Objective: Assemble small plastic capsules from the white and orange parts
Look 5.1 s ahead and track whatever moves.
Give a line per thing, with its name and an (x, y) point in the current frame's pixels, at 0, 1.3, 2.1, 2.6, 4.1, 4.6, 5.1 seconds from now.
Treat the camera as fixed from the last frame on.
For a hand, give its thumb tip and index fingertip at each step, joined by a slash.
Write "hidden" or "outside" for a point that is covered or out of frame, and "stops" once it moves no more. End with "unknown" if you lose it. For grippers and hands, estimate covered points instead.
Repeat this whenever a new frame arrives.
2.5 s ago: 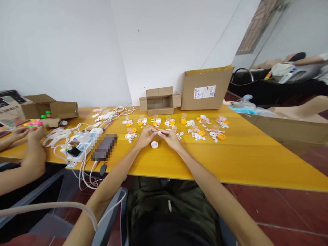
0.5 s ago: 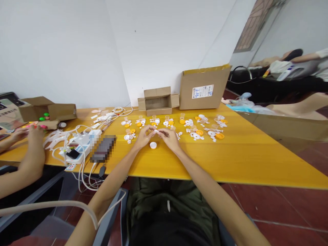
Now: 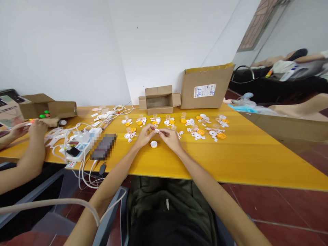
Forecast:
small white printed figure piece: (157, 131) (157, 131) (160, 130) (155, 135) (157, 134) (156, 136) (155, 138)
left hand: (157, 130)/(157, 131) (157, 131)/(157, 131) (154, 128)/(155, 128) (150, 126)/(150, 128) (158, 144)/(155, 141) stops

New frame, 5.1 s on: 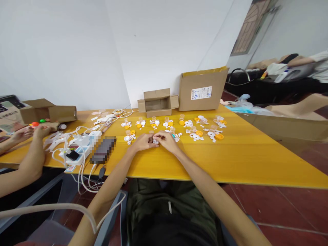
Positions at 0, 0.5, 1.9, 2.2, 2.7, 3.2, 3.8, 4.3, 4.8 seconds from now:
white round capsule base: (155, 141) (155, 141) (155, 141) (155, 142) (156, 141) (155, 134) stops
left hand: (158, 146)/(153, 144) (158, 146)/(153, 144) (158, 146)/(153, 144) (158, 146)/(153, 144) (159, 146)/(156, 143) (161, 139)/(157, 135) (159, 137)/(157, 133) stops
right hand: (153, 138)/(151, 140) (152, 138)/(151, 141) (152, 138)/(153, 141) (152, 138)/(153, 141) (153, 134)/(155, 139) (156, 131)/(156, 133) (156, 133)/(156, 134) stops

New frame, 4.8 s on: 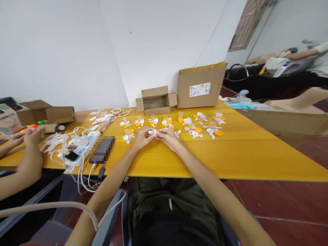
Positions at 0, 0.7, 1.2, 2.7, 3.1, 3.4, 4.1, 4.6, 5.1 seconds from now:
white round capsule base: (152, 133) (152, 133) (152, 132) (153, 134) (153, 134) (152, 134) (152, 135) (153, 134) (146, 126)
left hand: (157, 136)/(155, 132) (157, 135)/(155, 133) (156, 136)/(156, 128) (156, 136)/(154, 132) (156, 136)/(154, 133) (157, 137)/(155, 133) (154, 138)/(156, 135) (156, 136)/(156, 133) (150, 128)/(147, 125)
right hand: (154, 133)/(155, 133) (154, 135)/(155, 131) (154, 133)/(156, 131) (153, 133)/(152, 133) (154, 133)/(153, 133) (153, 132)/(153, 136) (152, 129)/(157, 139) (154, 127)/(157, 140) (152, 136)/(149, 126)

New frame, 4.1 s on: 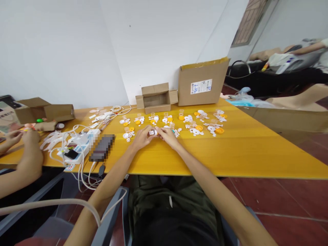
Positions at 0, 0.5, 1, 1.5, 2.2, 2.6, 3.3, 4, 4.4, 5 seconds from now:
white round capsule base: (152, 133) (153, 131) (146, 124) (147, 127) (150, 129) (150, 127) (150, 129) stops
clear plastic capsule cover: hidden hidden (152, 133) (158, 127) (154, 128) stops
left hand: (154, 135)/(156, 133) (156, 134)/(157, 130) (150, 126)/(147, 123) (152, 130)/(147, 127) (156, 133)/(154, 131) (154, 129)/(155, 128) (154, 127)/(154, 132) (153, 127)/(152, 133) (154, 128)/(152, 133) (156, 133)/(155, 128)
right hand: (152, 127)/(157, 137) (154, 125)/(157, 138) (152, 134)/(149, 124) (154, 128)/(155, 125) (153, 131)/(152, 127) (152, 131)/(150, 127) (151, 131)/(150, 130) (152, 132)/(150, 130) (151, 130)/(150, 131) (155, 123)/(157, 137)

